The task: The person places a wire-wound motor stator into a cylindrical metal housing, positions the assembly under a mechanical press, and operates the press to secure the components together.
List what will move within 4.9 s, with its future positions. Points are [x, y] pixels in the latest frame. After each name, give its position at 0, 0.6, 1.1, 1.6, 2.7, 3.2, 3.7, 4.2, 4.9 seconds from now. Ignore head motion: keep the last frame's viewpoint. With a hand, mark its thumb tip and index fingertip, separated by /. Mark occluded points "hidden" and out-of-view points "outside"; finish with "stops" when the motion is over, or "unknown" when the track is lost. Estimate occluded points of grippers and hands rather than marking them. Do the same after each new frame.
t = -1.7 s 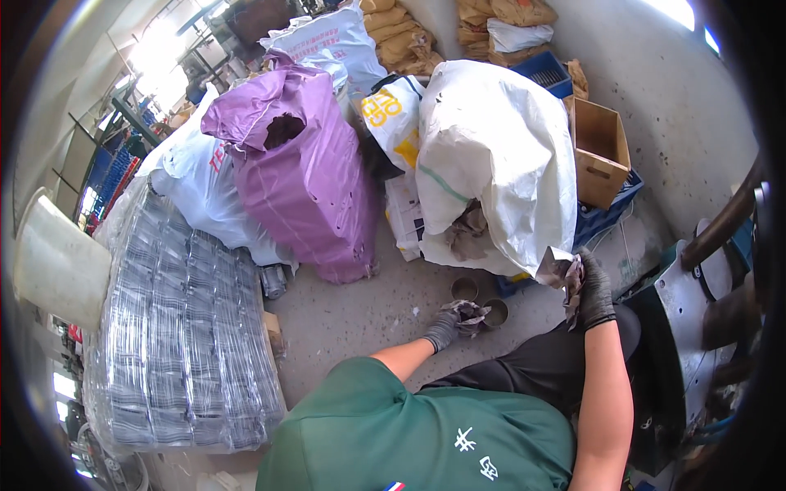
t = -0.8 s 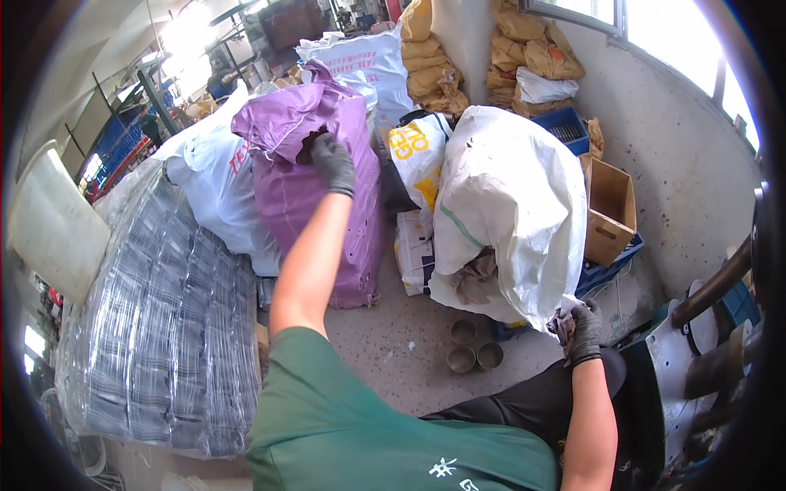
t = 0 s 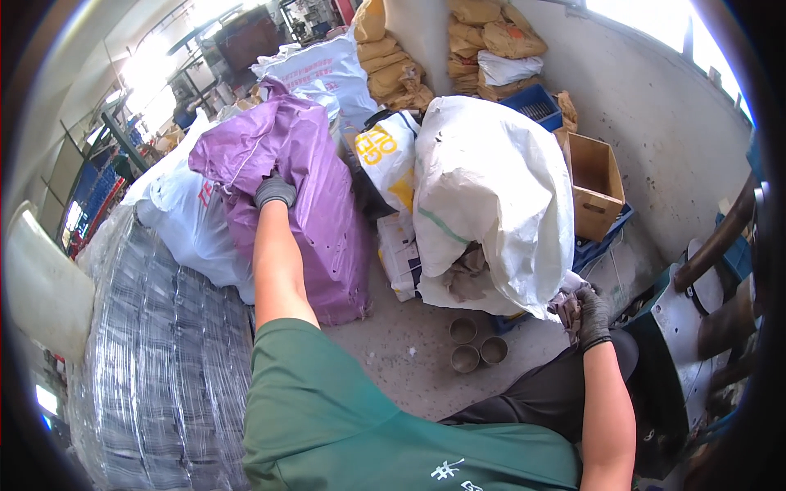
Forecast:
shiny cylindrical metal housing: hidden [246, 161] [406, 367] [431, 385] [442, 347] stops
white woven sack: [495, 203] [495, 203] [495, 203] [495, 203] [495, 203] [505, 201] [507, 184] [492, 185] [520, 225]
crumpled wad of wrapping paper: [567, 303] [563, 301] [560, 302] [577, 311] [539, 329] [486, 284] hidden hidden hidden
printed paper wrapper: hidden [252, 153] [413, 368] [433, 386] [536, 320] [486, 284] hidden hidden hidden
left hand: [279, 186]/[270, 168] [231, 162]/[228, 159] [390, 353]/[391, 348] [432, 369]/[416, 364] [545, 318]/[545, 293] [502, 279]/[503, 255] [521, 216]/[528, 208] [513, 200]/[511, 187] [471, 312]/[465, 310]
right hand: [578, 292]/[581, 280] [574, 288]/[576, 278] [572, 284]/[572, 278] [590, 298]/[588, 288] [536, 311]/[538, 296] [545, 291]/[570, 265] [569, 266]/[567, 254] [567, 267]/[557, 253] [571, 281]/[578, 269]

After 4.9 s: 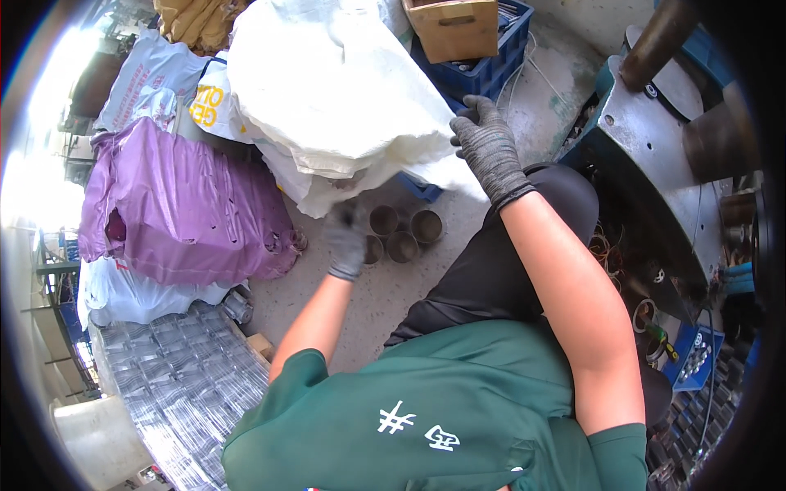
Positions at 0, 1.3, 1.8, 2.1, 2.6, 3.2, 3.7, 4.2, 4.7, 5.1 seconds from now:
shiny cylindrical metal housing: [371, 250] [541, 89] [698, 99] hidden hidden hidden hidden hidden hidden hidden
press control lever: hidden [732, 351] [739, 346] [741, 351] [738, 354] [737, 354] [738, 354] [735, 354] [719, 381] [705, 379]
left hand: [362, 209]/[356, 209] [512, 90]/[498, 74] [695, 71]/[686, 65] unknown

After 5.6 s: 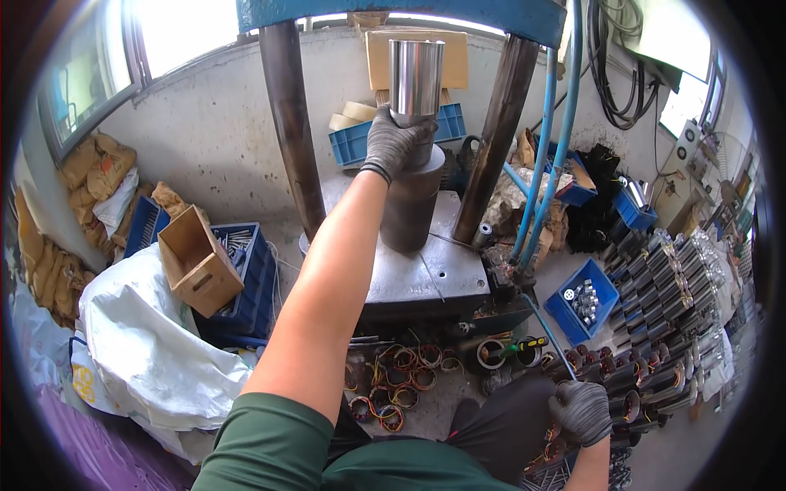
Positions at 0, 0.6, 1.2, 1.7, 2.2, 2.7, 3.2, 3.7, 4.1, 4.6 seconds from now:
shiny cylindrical metal housing: [415, 80] [415, 78] [417, 75] [415, 81] [422, 83] [422, 85] [416, 86] [416, 92] [416, 96] [418, 102]
press control lever: [551, 339] [550, 337] [551, 337] [547, 334] [570, 278] [550, 335] [550, 334] stops
left hand: [436, 127]/[406, 106] [438, 133]/[402, 99] [440, 133]/[401, 99] [433, 130]/[399, 101] [443, 130]/[402, 94] [444, 134]/[403, 90] [435, 129]/[402, 97] stops
right hand: [552, 399]/[564, 399] [556, 398]/[565, 396] [558, 398]/[565, 395] [564, 391]/[562, 382] [614, 221]/[633, 188] [561, 399]/[561, 388] [559, 389]/[569, 390] [561, 389]/[570, 389] [561, 388]/[569, 387] [568, 380]/[569, 368]

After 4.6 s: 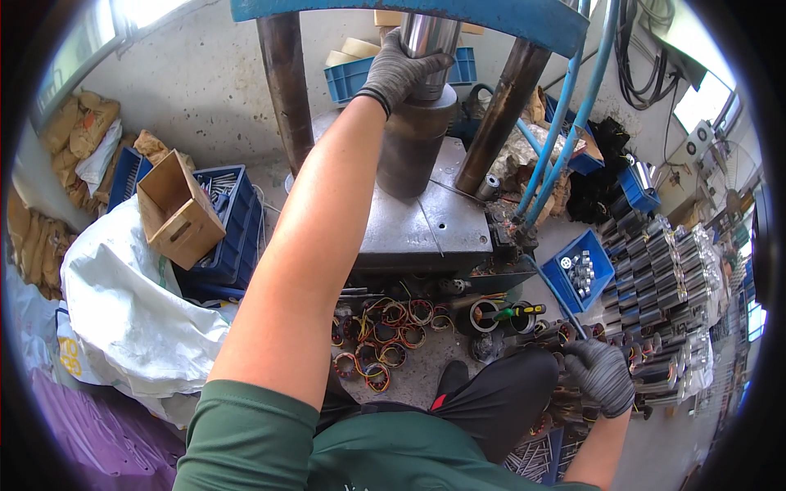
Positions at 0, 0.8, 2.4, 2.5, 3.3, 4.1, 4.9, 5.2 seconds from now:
shiny cylindrical metal housing: [430, 36] [431, 41] [429, 55] [430, 54] [421, 58] [364, 208] [356, 212] [355, 212]
press control lever: [562, 304] [564, 306] [559, 297] [560, 297] [581, 251] [567, 297] stops
left hand: [452, 65]/[414, 36] [453, 66]/[415, 49] [450, 68]/[412, 49] [451, 68]/[413, 49] [445, 68]/[408, 41] [377, 208]/[372, 192] [340, 173]/[313, 168] [340, 180]/[330, 178]
right hand: [571, 359]/[572, 345] [576, 362]/[573, 349] [580, 359]/[574, 342] [582, 356]/[577, 340] [632, 203]/[636, 196] [594, 293]/[601, 259] [369, 251]/[397, 206] [358, 257]/[393, 209]

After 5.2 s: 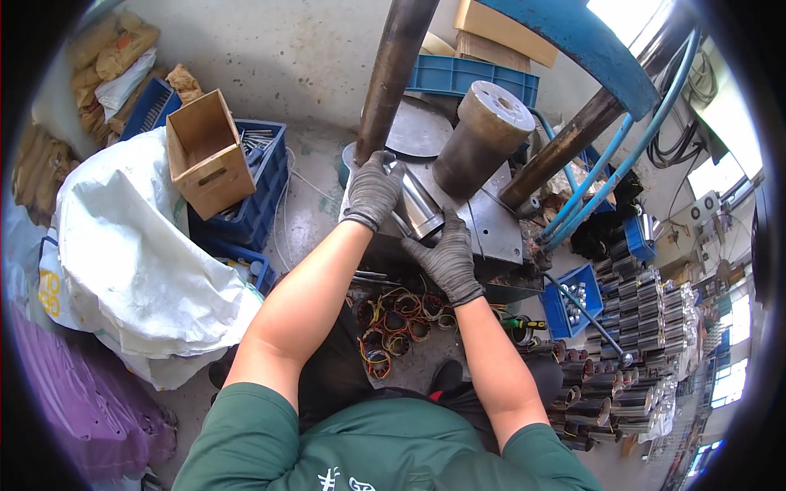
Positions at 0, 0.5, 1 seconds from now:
shiny cylindrical metal housing: [410, 200] [401, 216] [409, 226]
right hand: [406, 244]/[447, 206] [391, 247]/[429, 232] [405, 249]/[425, 242]

